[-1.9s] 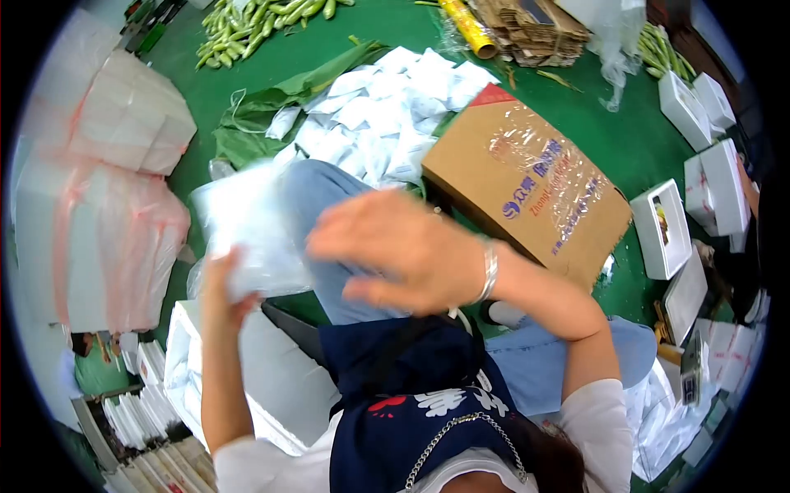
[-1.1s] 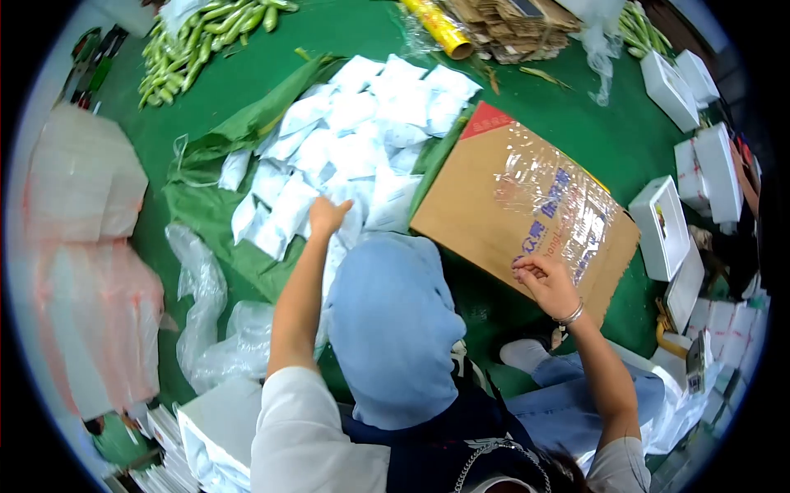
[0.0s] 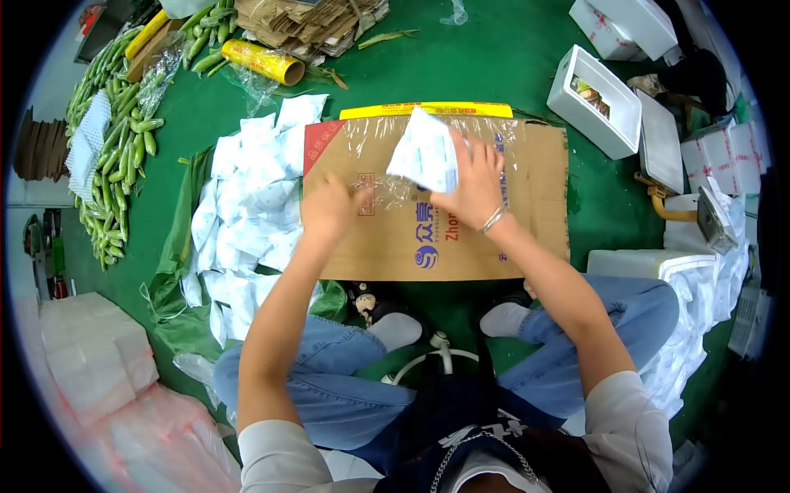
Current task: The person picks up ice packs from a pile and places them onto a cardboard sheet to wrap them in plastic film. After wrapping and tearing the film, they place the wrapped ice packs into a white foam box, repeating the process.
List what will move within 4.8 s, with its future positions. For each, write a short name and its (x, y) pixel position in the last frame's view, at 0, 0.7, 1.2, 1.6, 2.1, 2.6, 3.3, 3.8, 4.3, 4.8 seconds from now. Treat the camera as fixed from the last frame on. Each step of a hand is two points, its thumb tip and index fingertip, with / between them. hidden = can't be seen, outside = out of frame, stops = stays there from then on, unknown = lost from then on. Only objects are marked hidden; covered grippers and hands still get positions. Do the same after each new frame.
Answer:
white ice pack: (425, 152) (437, 150) (458, 166) (428, 276) (462, 218) (439, 326) (458, 307) (461, 381) (194, 467) hidden
clear plastic film: (389, 166) (458, 171) (497, 154) (429, 192) (458, 162) (423, 178) (436, 179) (436, 179) (436, 179) (418, 187)
left hand: (361, 181)/(336, 184) (426, 176)/(435, 133) (431, 190)/(443, 147) (449, 232)/(424, 240) (459, 242)/(445, 200) (454, 317)/(460, 336) (418, 302)/(411, 271) (463, 338)/(479, 344) (239, 481)/(222, 467) outside
right hand: (439, 195)/(454, 132) (437, 182)/(432, 132) (534, 170)/(535, 164) (475, 305)/(477, 261) (439, 198)/(428, 214) (421, 226)/(409, 210) (498, 314)/(515, 278) (462, 392)/(474, 379) outside (398, 250)/(404, 242)

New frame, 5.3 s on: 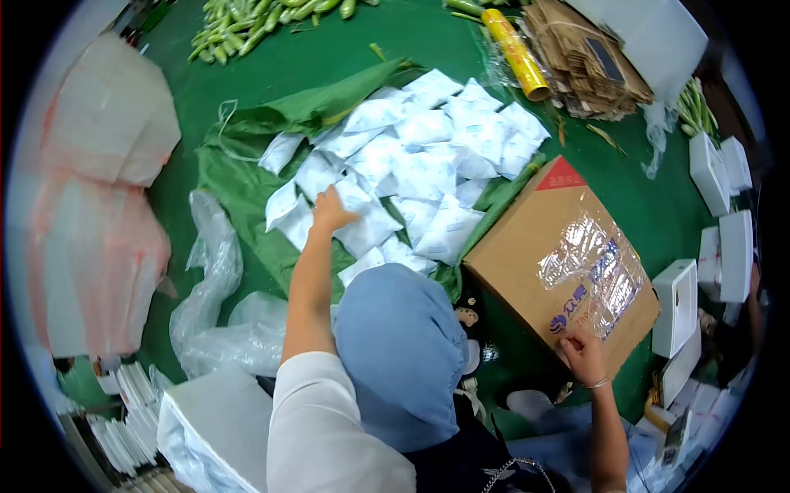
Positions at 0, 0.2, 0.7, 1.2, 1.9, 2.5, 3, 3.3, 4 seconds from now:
white ice pack: (363, 219) (369, 216) (629, 259) (596, 272) (623, 274) (560, 350) (605, 326) (575, 346) (556, 444)
clear plastic film: (590, 274) (595, 269) (616, 255) (629, 268) (617, 283) (610, 279) (611, 270) (601, 275) (591, 275)
left hand: (359, 222)/(332, 186) (362, 202)/(356, 192) (615, 264)/(604, 243) (607, 268)/(598, 270) (606, 267)/(629, 256) (588, 330)/(566, 322) (603, 331)/(603, 296) (599, 320)/(584, 319) (565, 385)/(543, 417)
right hand: (563, 342)/(564, 340) (558, 328)/(561, 317) (619, 287)/(660, 255) (585, 305)/(622, 263) (591, 323)/(602, 317) (566, 378)/(597, 345) (615, 285)/(591, 283) (596, 284)/(571, 287) (612, 417)/(585, 409)

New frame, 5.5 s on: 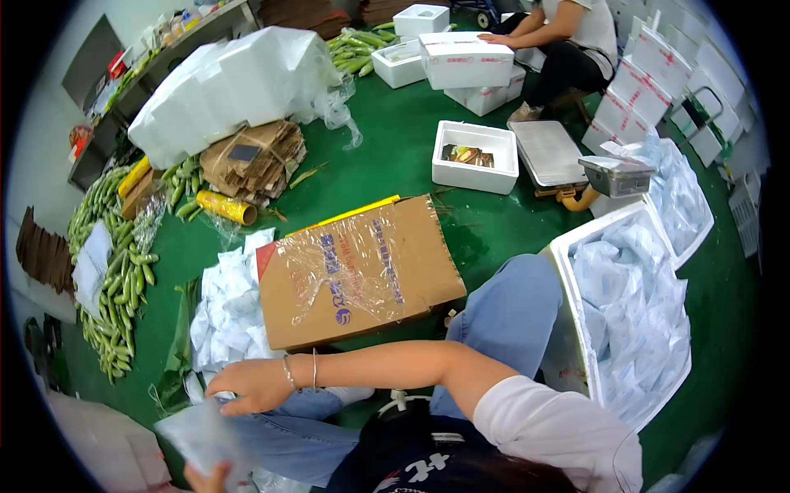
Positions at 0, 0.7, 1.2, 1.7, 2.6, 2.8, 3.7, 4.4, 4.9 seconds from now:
white ice pack: hidden (217, 400) (248, 379) (261, 281) (340, 273) (339, 274) (378, 283) (367, 421) (343, 432)
clear plastic film: (336, 269) (336, 269) (333, 273) (253, 277) (313, 246) (321, 251) (319, 267) (345, 277) (337, 274)
left hand: (217, 462)/(210, 450) (224, 480)/(215, 484) (259, 374)/(233, 379) (218, 293)/(226, 271) (325, 292)/(323, 258) (322, 290)/(321, 257) (357, 300)/(342, 283) (361, 346)/(379, 345) (327, 391)/(354, 380)
right hand: (235, 414)/(233, 411) (296, 337)/(297, 333) (356, 323)/(357, 323) (236, 333)/(233, 278) (340, 297)/(347, 267) (384, 286)/(385, 280) (336, 296)/(333, 292) (336, 310)/(332, 308) (279, 420)/(277, 411)

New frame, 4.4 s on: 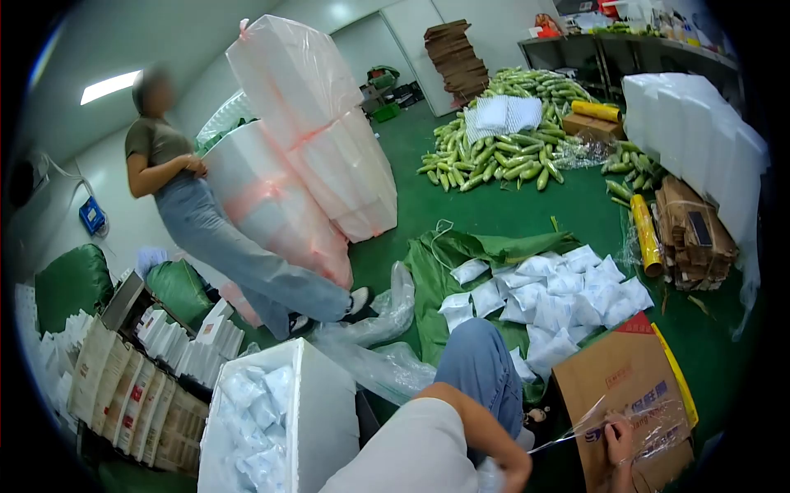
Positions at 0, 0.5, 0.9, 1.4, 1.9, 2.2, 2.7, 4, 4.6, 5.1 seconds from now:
white ice pack: (490, 476) (483, 463) (521, 417) (501, 453) (501, 398) (235, 348) hidden hidden hidden hidden
white ice pack: hidden hidden hidden hidden hidden hidden hidden (640, 466) (648, 405) (650, 410)
clear plastic film: (636, 419) (637, 407) (637, 407) (637, 407) (637, 407) (637, 407) (637, 407) (637, 407) (638, 397) (663, 395)
left hand: (583, 472)/(578, 483) (544, 465)/(554, 482) (499, 397)/(508, 387) (511, 454)/(529, 449) (475, 422)/(486, 402) (257, 377)/(240, 353) (433, 310)/(423, 300) (587, 451)/(624, 422) (591, 400)/(581, 397) (641, 414)/(659, 393)
right hand: (609, 428)/(609, 422) (528, 452)/(530, 438) (530, 423)/(547, 404) (518, 441)/(526, 440) (474, 418)/(474, 404) (507, 412)/(508, 405) (561, 436)/(565, 432) (617, 468)/(644, 464) (626, 433)/(665, 406) (635, 430)/(660, 397)

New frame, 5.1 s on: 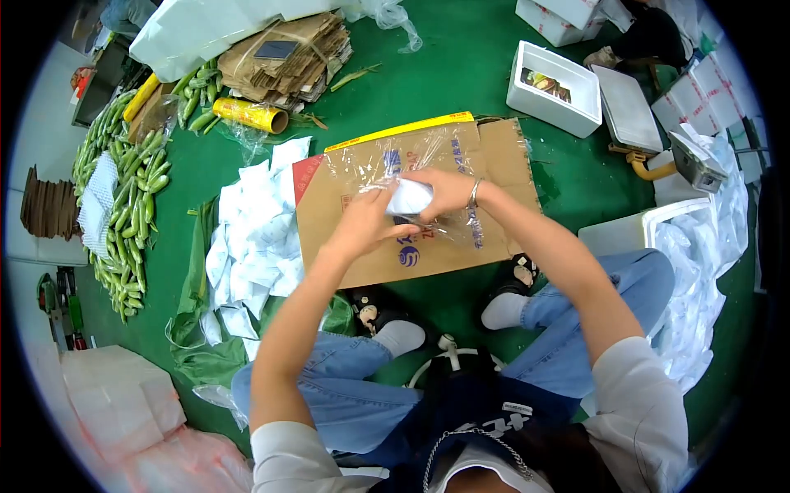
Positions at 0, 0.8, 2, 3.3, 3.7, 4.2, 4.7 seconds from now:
white ice pack: (409, 197) (431, 221) (429, 213) (414, 311) (432, 339) (452, 368) (464, 387)
clear plastic film: (401, 170) (411, 179) (400, 169) (411, 187) stops
left hand: (405, 215)/(392, 181) (418, 236)/(402, 215) (423, 203)/(409, 190) (357, 304)/(377, 289) (448, 341)/(462, 352) (453, 333)/(462, 347) (452, 348)/(460, 350)
right hand: (424, 222)/(401, 176) (473, 163)/(475, 166) (414, 192)/(403, 196) (419, 305)/(438, 259) (413, 434)/(400, 410) (454, 364)/(458, 347) (444, 362)/(437, 364)

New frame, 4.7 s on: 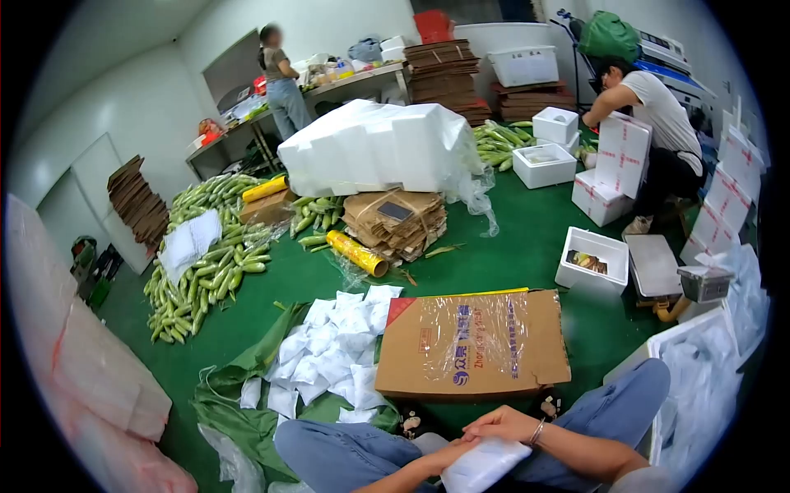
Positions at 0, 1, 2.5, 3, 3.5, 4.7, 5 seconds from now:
clear plastic film: (472, 335) (472, 335) (472, 335) (472, 335) (472, 335) (460, 343) (455, 344)
right hand: (475, 429)/(468, 434) (447, 364)/(445, 367) (433, 395)/(435, 390) (483, 415)/(485, 414) unknown

